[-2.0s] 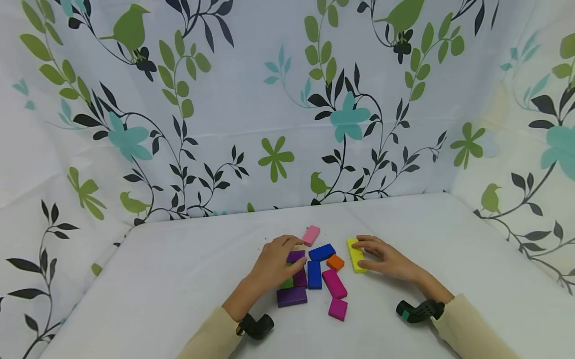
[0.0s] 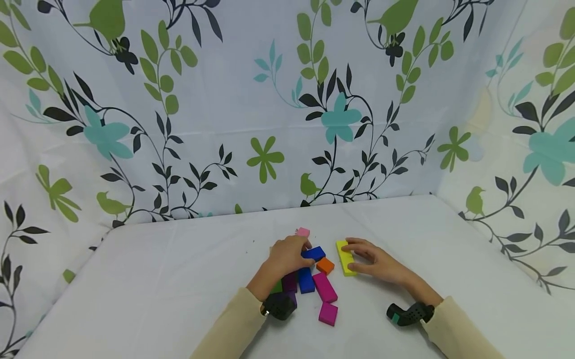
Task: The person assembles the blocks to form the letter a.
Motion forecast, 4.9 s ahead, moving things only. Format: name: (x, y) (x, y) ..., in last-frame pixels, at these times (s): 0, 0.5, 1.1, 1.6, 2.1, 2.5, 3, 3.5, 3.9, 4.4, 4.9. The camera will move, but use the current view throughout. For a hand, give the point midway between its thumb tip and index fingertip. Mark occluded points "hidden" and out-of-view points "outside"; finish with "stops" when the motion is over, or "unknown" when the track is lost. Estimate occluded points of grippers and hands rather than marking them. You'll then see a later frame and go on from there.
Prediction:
blue rectangular block: (314, 254) (316, 252) (324, 249) stops
left hand: (309, 255) (311, 253) (319, 249) (321, 247) (320, 245) (318, 244) (318, 247) (322, 260) (323, 265) (325, 268) (329, 271)

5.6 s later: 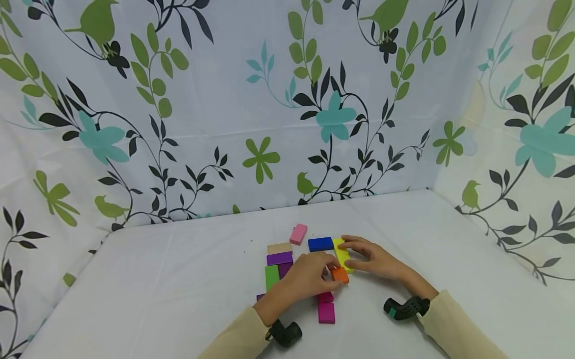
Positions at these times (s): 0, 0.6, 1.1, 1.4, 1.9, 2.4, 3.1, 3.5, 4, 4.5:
left hand: (336, 276) (339, 282) (336, 280) (337, 280) (341, 279) (340, 278) (333, 285) (320, 289) stops

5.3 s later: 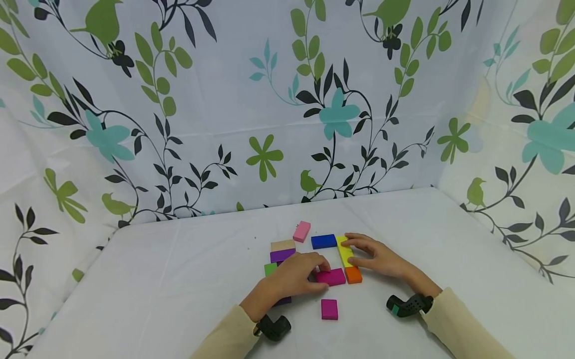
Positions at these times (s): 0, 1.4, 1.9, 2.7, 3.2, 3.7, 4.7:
blue rectangular block: hidden hidden hidden (301, 275) (300, 278) (296, 281) (299, 287)
left hand: (324, 278) (325, 277) (325, 274) (303, 267) (304, 275) (302, 281) (301, 290)

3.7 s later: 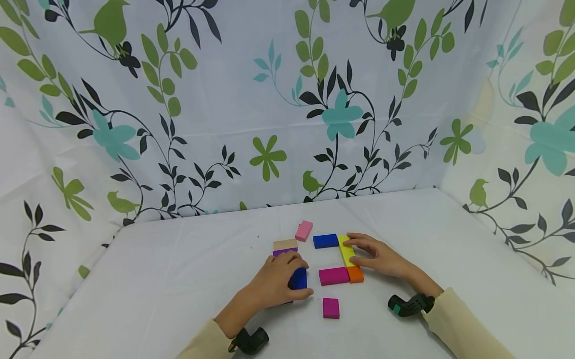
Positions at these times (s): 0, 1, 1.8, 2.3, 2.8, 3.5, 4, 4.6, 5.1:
blue rectangular block: (299, 279) (302, 286) (306, 288) stops
dark purple block: (284, 299) (284, 299) (284, 299) (284, 299) (284, 299) (284, 299) (284, 299) (275, 300) (277, 313)
left hand: (305, 280) (304, 289) (305, 294) (308, 295) (308, 292) (294, 285) (284, 291) (278, 301) (281, 316)

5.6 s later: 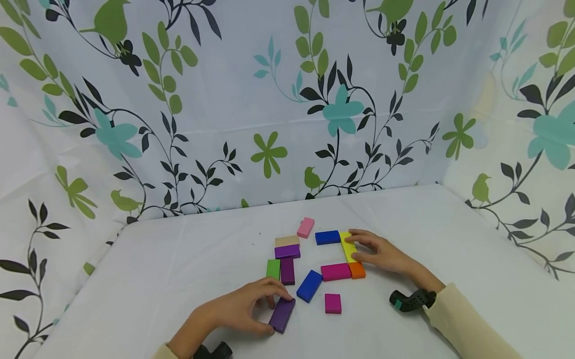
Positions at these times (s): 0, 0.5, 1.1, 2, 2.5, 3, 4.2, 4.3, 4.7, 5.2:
dark purple block: (282, 314) (287, 317) (300, 322) (306, 321) stops
left hand: (279, 314) (284, 317) (297, 324) (304, 323) (304, 318) (304, 306) (311, 263) (311, 261) (307, 246) (305, 240)

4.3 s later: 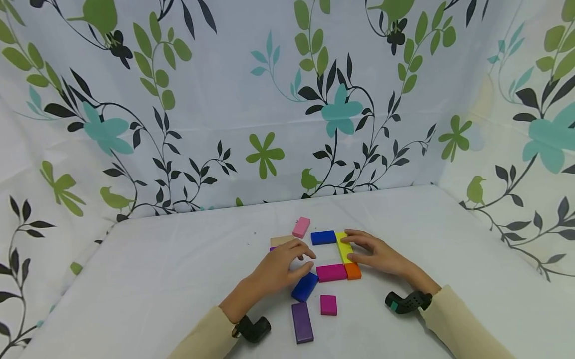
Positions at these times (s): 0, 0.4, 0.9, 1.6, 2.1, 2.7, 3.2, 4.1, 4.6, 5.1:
light pink block: (301, 227) (301, 227) (302, 227) (302, 227) (301, 229) (298, 233) (294, 237) (300, 244) stops
left hand: (308, 262) (304, 247) (301, 241) (300, 227) (296, 233) (290, 236) (285, 240) (290, 248) stops

